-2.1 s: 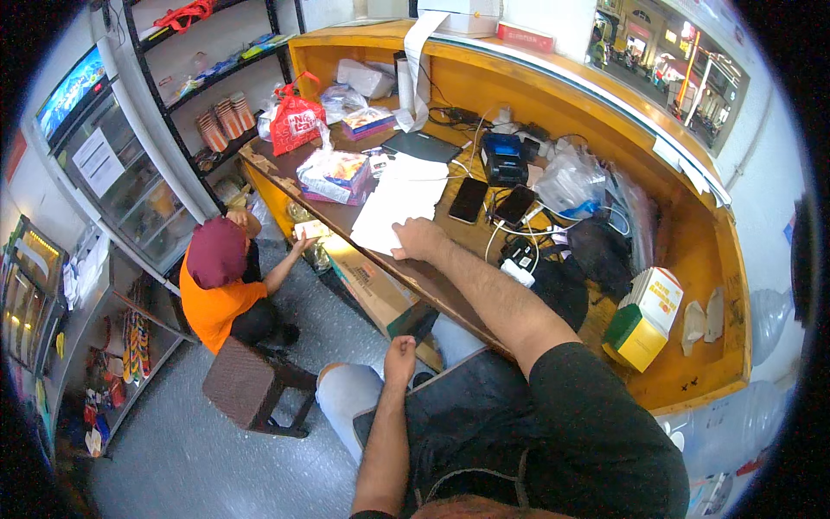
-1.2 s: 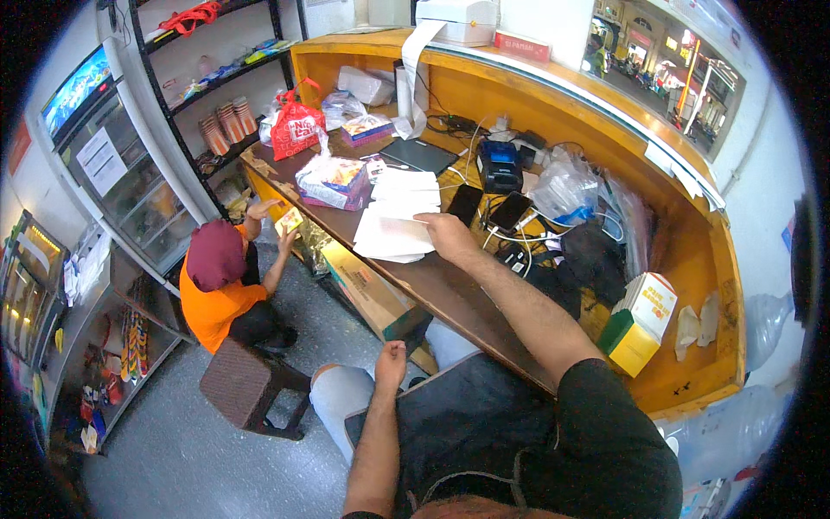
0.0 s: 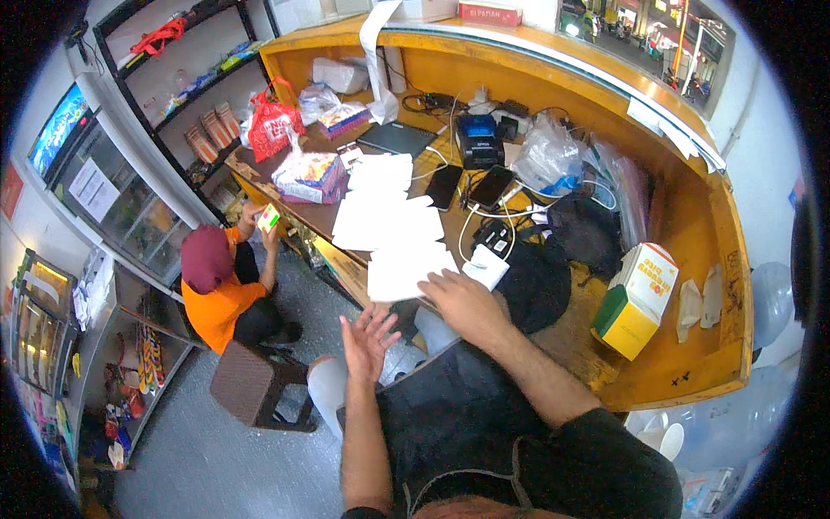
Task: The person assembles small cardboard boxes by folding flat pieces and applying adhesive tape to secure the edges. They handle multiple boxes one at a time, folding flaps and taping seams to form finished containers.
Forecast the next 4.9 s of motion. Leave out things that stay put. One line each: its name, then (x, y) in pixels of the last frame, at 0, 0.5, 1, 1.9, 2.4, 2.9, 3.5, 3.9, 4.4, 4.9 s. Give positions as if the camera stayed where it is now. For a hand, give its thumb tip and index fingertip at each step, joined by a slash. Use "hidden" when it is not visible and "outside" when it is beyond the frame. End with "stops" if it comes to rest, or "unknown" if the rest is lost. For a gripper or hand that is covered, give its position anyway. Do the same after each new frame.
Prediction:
bunch of flat cardboard box blanks: (409, 252) (421, 298) (439, 281) (396, 264) (409, 274) (439, 277) (439, 270) (448, 288) stops
curled white paper receipt: (486, 267) (486, 267) (486, 267) (487, 266) (563, 211) (573, 214) stops
left hand: (343, 315)/(375, 306) (385, 336)/(377, 316) (418, 313)/(397, 299) (388, 318)/(378, 307) (390, 314)/(391, 309) (421, 309)/(411, 309) (441, 330)/(434, 323) (450, 359)/(444, 353) (436, 353)/(431, 330) (430, 314)/(421, 306)
right hand: (435, 304)/(426, 286) (460, 303)/(472, 273) (481, 296)/(495, 271) (488, 267)/(494, 239) (544, 240)/(557, 218) (470, 341)/(461, 327) (459, 317)/(457, 310) (489, 346)/(476, 323) (485, 337)/(487, 320) (469, 301)/(476, 299)

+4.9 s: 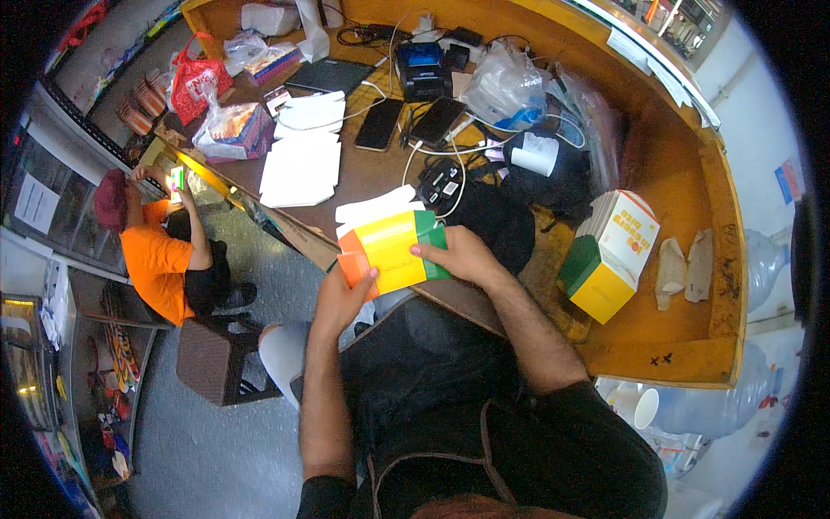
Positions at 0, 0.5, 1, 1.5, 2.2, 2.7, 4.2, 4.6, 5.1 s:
bunch of flat cardboard box blanks: (390, 247) (405, 286) (397, 249) (411, 317) (417, 210) (419, 209) (376, 257) (376, 248) (383, 254)
left hand: (373, 272)/(364, 262) (381, 322)/(383, 299) (385, 298)/(378, 290) (377, 314)/(384, 304) (387, 252)/(371, 249) (383, 245)/(360, 220) (401, 304)/(407, 286) (402, 281)/(400, 270) (378, 307)/(380, 285)
right hand: (416, 253)/(424, 249) (447, 325)/(427, 296) (432, 276)/(434, 262) (450, 334)/(430, 299) (440, 251)/(441, 241) (437, 259)/(436, 235) (442, 303)/(438, 271) (421, 277)/(424, 272) (436, 282)/(437, 279)

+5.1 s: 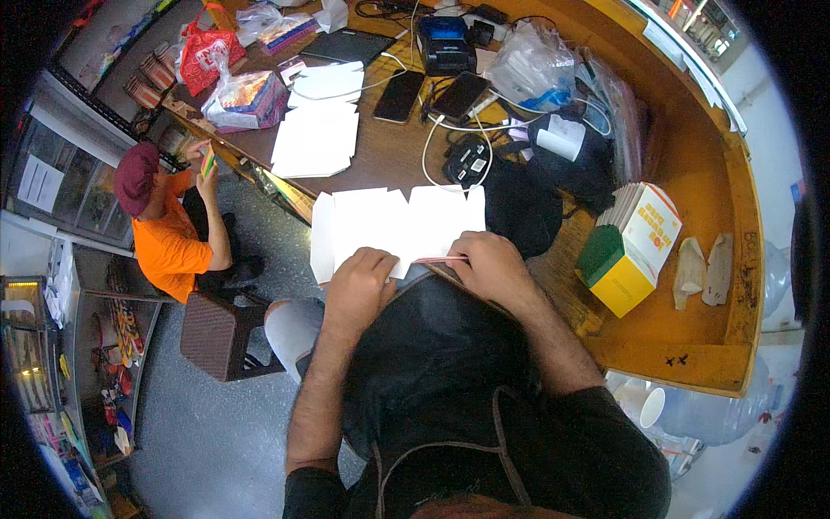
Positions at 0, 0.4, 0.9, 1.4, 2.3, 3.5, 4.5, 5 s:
bunch of flat cardboard box blanks: (398, 230) (399, 227) (401, 227) (404, 223) (430, 225) (435, 227) (456, 244) (451, 244)
left hand: (391, 284)/(394, 261) (399, 260)/(394, 255) (382, 284)/(378, 251) (376, 274)/(375, 264) (359, 287)/(352, 257) (343, 265)/(335, 253) (361, 269)/(357, 255) (361, 271)/(362, 250)
right hand: (452, 261)/(453, 258) (454, 273)/(460, 263) (406, 261)/(416, 257) (412, 265)/(421, 260) (441, 261)/(450, 257) (445, 263)/(456, 260) (369, 265)/(360, 245) (371, 290)/(359, 265)

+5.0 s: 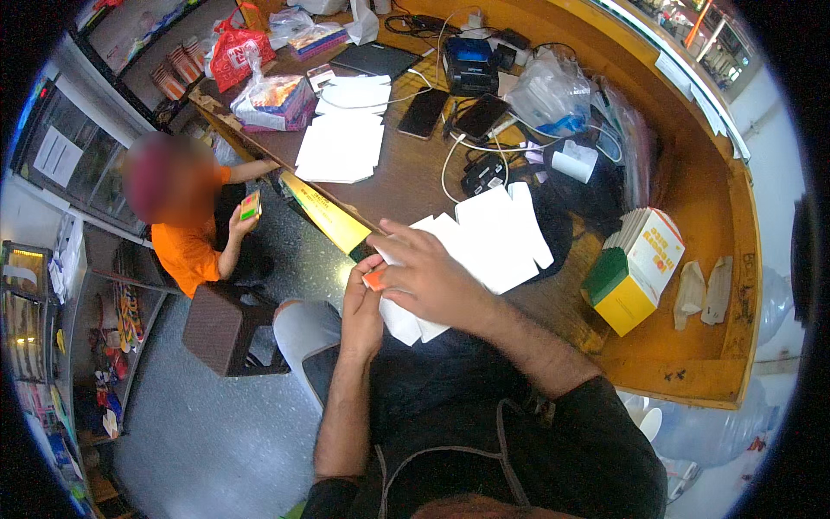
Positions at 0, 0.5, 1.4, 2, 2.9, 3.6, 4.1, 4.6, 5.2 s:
bunch of flat cardboard box blanks: (467, 257) (457, 260) (429, 276) (423, 288) (418, 291) (377, 223) (421, 209) stops
left hand: (378, 276)/(380, 256) (385, 275)/(387, 262) (362, 272)/(361, 264) (356, 276)/(354, 268) (344, 278)/(344, 270) (323, 274)/(324, 260) (406, 277)/(389, 258) (522, 488)/(586, 486) (470, 508)/(517, 504)
right hand: (388, 294)/(378, 269) (412, 262)/(413, 256) (434, 251)/(437, 248) (469, 251)/(471, 241) (496, 252)/(492, 243) (691, 455)/(462, 507) (683, 480)/(495, 517) (477, 236)/(490, 216) (477, 238)/(485, 225)

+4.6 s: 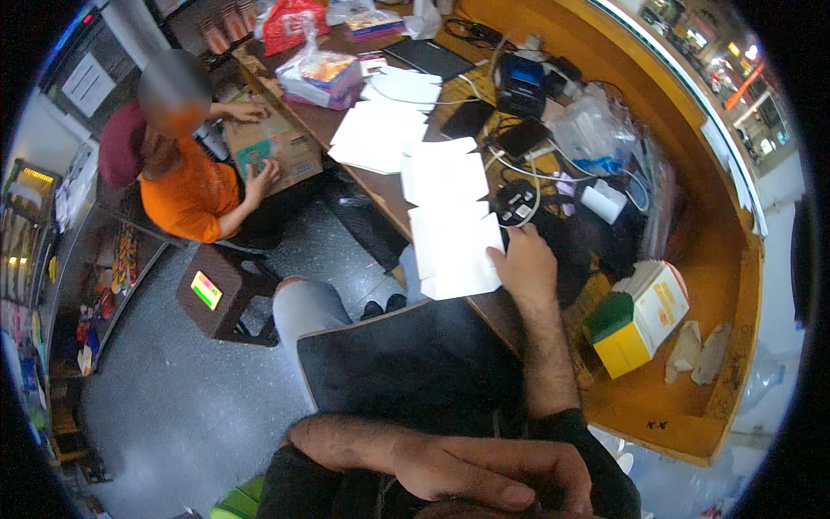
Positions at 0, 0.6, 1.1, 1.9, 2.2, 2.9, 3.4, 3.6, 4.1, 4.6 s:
bunch of flat cardboard box blanks: (451, 217) (446, 215) (448, 206) (504, 208) stops
single printed cardboard box blank: hidden hidden hidden (285, 152) (271, 197) (289, 263) (278, 254) (271, 253) (269, 245) (272, 256)
left hand: (517, 501)/(569, 507) (464, 515)/(503, 517) (330, 472)/(373, 470) (404, 366)/(371, 341) (358, 288)/(344, 280) (315, 276)/(318, 271) (300, 265)/(307, 262) (310, 263)/(317, 261) (317, 265)/(325, 262) (306, 267)/(308, 261)
right hand: (493, 252)/(509, 236) (492, 254)/(502, 244) (501, 226)/(511, 210) (403, 183)/(400, 173) (360, 235)/(361, 227) (344, 268)/(347, 254) (341, 268)/(348, 258) (351, 263)/(359, 261) (348, 265)/(351, 262) (341, 277)/(349, 269)

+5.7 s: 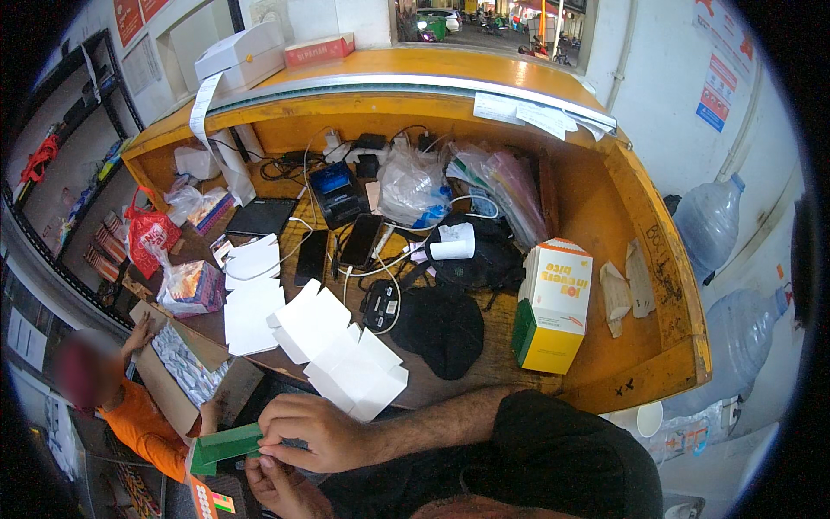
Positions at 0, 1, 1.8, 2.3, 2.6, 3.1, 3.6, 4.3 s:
single printed cardboard box blank: (220, 457) (224, 459) (225, 470) (233, 480) (234, 481) (248, 487) (230, 472) (214, 471)
left hand: (254, 458)/(258, 447) (254, 457)/(249, 441) (261, 459)/(267, 454) (262, 469)/(264, 464) (253, 476)/(256, 475) (253, 503)/(218, 477) (248, 479)/(233, 470) (250, 483)/(236, 478)
right hand: (271, 454)/(278, 444) (273, 460)/(275, 447) (277, 475)/(274, 462) (278, 478)/(276, 470) (295, 485)/(270, 479) (288, 480)/(249, 457) (275, 468)/(264, 453) (279, 491)/(274, 479)

